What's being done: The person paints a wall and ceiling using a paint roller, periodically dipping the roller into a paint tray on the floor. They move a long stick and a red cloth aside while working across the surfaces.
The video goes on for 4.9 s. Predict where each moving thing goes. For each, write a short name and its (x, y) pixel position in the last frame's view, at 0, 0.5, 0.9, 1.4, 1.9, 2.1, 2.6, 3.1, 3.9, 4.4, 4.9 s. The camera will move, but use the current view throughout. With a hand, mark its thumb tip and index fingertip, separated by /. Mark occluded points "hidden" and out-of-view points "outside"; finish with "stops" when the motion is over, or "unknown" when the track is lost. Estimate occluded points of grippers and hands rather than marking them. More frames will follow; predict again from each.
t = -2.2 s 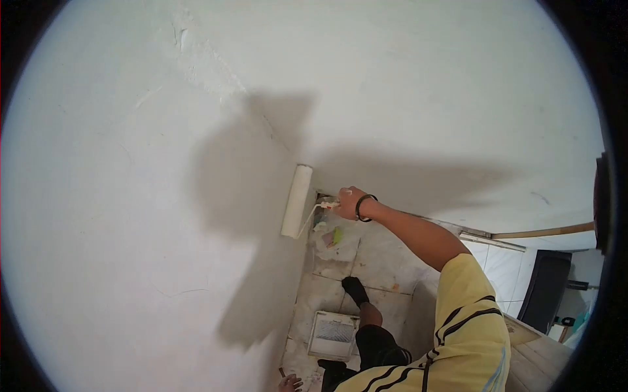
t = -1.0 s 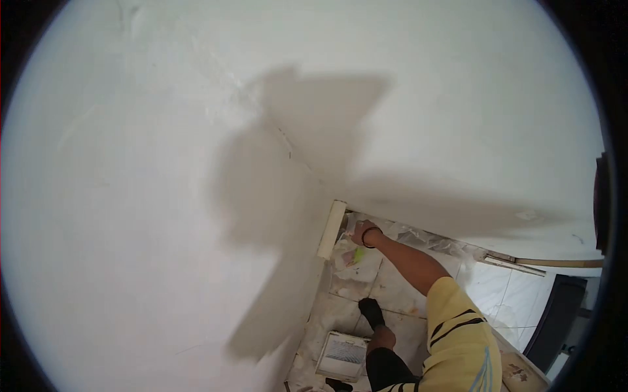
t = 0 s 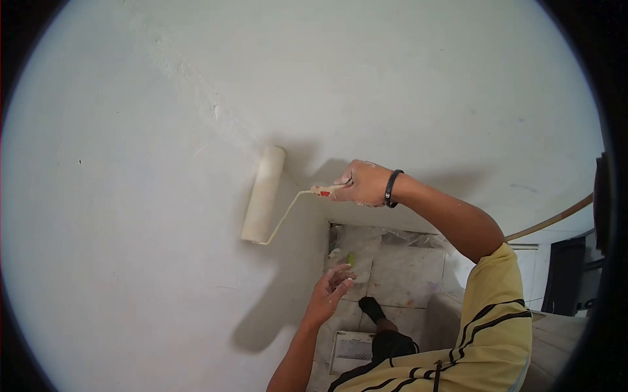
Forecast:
paint roller with red handle: (264, 195) (305, 215) (303, 213) (274, 192) (221, 150) (179, 129) hidden outside (150, 38) hidden (44, 138)
left hand: (350, 281)/(347, 267) (361, 274)/(361, 266) (353, 238)/(362, 237) (367, 228)/(353, 209) (409, 246)/(360, 199) (454, 273)/(395, 209) unknown
right hand: (335, 200)/(348, 199) (360, 225)/(368, 222) (342, 219)/(354, 218) (351, 205)/(355, 205) (363, 191)/(350, 188) (402, 187)/(383, 195) outside/(326, 26) (361, 40)/(344, 72) (322, 103)/(313, 110) (26, 118)/(57, 141) (146, 205)/(174, 210)

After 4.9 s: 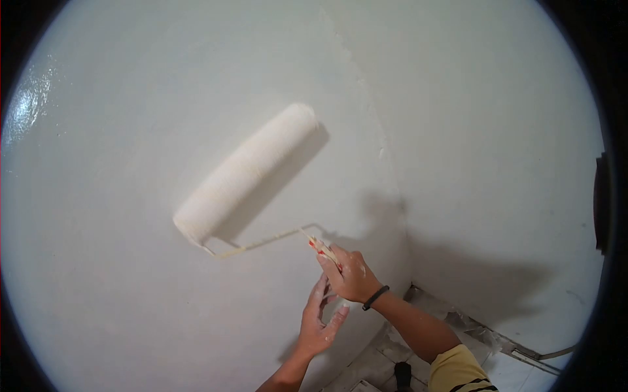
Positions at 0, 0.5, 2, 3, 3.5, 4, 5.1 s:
paint roller with red handle: (245, 172) (211, 152) (304, 277) (294, 256) (228, 186) (150, 110) (36, 89)
left hand: (335, 299)/(312, 264) (307, 318)/(294, 266) (239, 359)/(261, 335) (232, 357)/(258, 333) (212, 382)/(246, 358) (190, 374)/(227, 341) (332, 382)/(335, 357)
right hand: (308, 246)/(318, 252) (277, 232)/(294, 236) (323, 311)/(335, 315) (314, 290)/(320, 296) (260, 252)/(281, 269) (163, 172)/(186, 186) (142, 152)/(174, 182)

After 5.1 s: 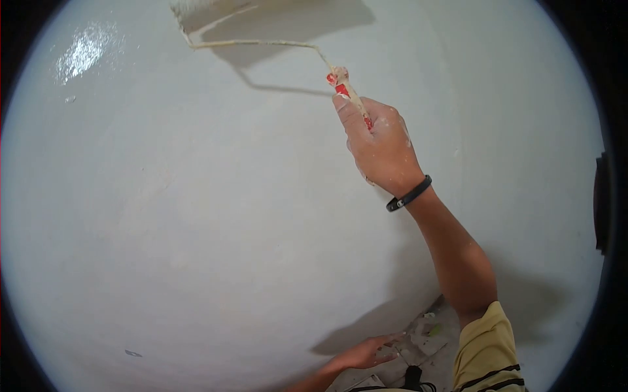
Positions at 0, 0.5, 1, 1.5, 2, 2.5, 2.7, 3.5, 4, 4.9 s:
paint roller with red handle: (211, 10) (221, 4) (258, 5) (295, 77) (316, 98) outside outside (338, 199) (352, 224) (330, 191)
left hand: (397, 354)/(404, 331) (353, 245)/(336, 207) (330, 184)/(315, 151) (330, 202)/(332, 173) (328, 241)/(342, 206) (332, 236)/(345, 203) unknown
right hand: (339, 106)/(360, 138) (328, 109)/(345, 136) (330, 101)/(338, 114) (347, 147)/(357, 156) (353, 157)/(362, 167) (295, 9)/(308, 26) (303, 27)/(315, 43) (373, 255)/(382, 257) (382, 279)/(391, 281) (368, 243)/(378, 243)

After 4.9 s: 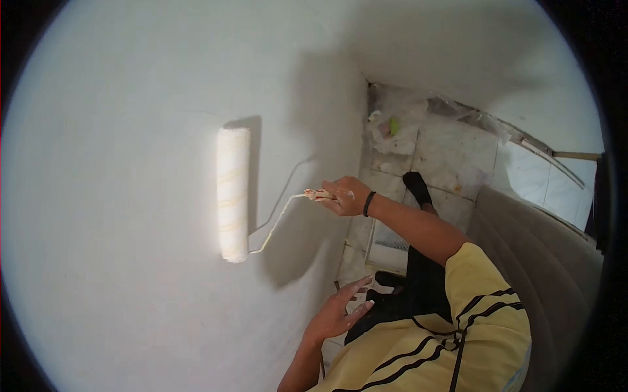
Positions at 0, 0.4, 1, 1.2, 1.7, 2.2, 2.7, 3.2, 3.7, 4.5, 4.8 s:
paint roller with red handle: (233, 195) (297, 186) (337, 178) (346, 178) (355, 170) (339, 168) (331, 168) (350, 165) (361, 176) (366, 268) (372, 265)
left hand: (371, 304)/(370, 277) (366, 290)/(366, 263) (359, 280)/(357, 260) (357, 275)/(352, 261) (354, 252)/(349, 240) (363, 257)/(358, 242) (369, 266)/(364, 249) (369, 265)/(362, 253) (356, 275)/(348, 261) (350, 313)/(350, 310) (356, 323)/(354, 323)
right hand: (321, 203)/(327, 192) (365, 202)/(371, 194) (378, 199)/(384, 195) (377, 195)/(382, 194) (367, 183)/(370, 185) (374, 186)/(380, 187) (376, 193)/(381, 193) (371, 178)/(372, 183) (384, 187)/(388, 187) (381, 256)/(383, 247) (384, 250)/(382, 239)

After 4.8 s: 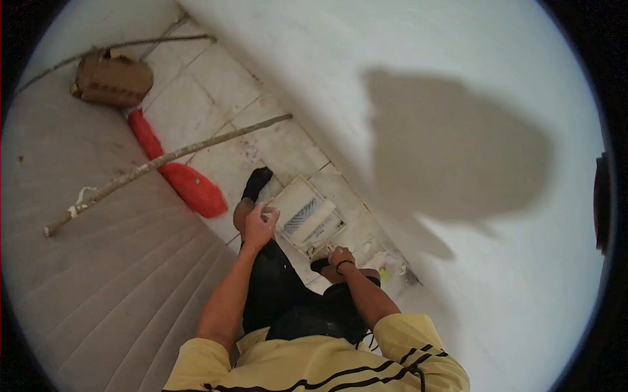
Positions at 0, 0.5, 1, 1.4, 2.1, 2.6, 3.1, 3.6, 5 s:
paint roller with red handle: (313, 222) (293, 205) (292, 206) (312, 226) (314, 228) (294, 210) (313, 226) (313, 227) (307, 225)
left hand: (277, 210)/(272, 199) (276, 226)/(272, 218) stops
right hand: (329, 253)/(337, 253) (308, 242)/(314, 241) (306, 238)/(315, 239) (319, 254)/(328, 257) (321, 257)/(331, 260) (309, 248)/(318, 247) (325, 257)/(335, 259) (319, 255)/(327, 255) (319, 257)/(327, 258)

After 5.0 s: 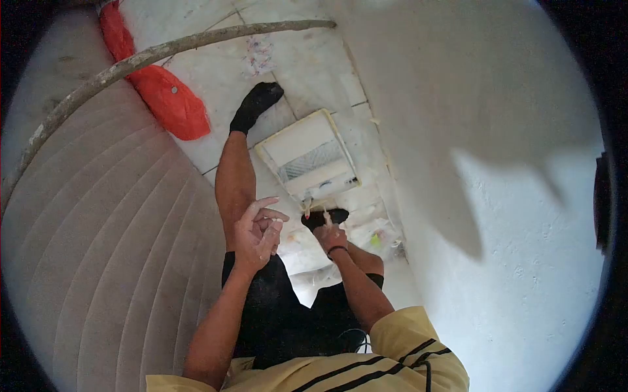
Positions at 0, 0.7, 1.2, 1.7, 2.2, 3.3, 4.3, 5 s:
paint roller with red handle: (317, 178) (323, 182) (318, 178) (403, 284) (410, 376) hidden (520, 391) hidden
left hand: (278, 219)/(276, 200) (280, 218)/(277, 199) (286, 220)/(283, 201) (354, 273)/(346, 251) outside/(408, 385) unknown
right hand: (321, 225)/(330, 227) (322, 226)/(332, 229) (326, 231)/(333, 230) (378, 320)/(367, 329) (380, 373)/(368, 376) unknown

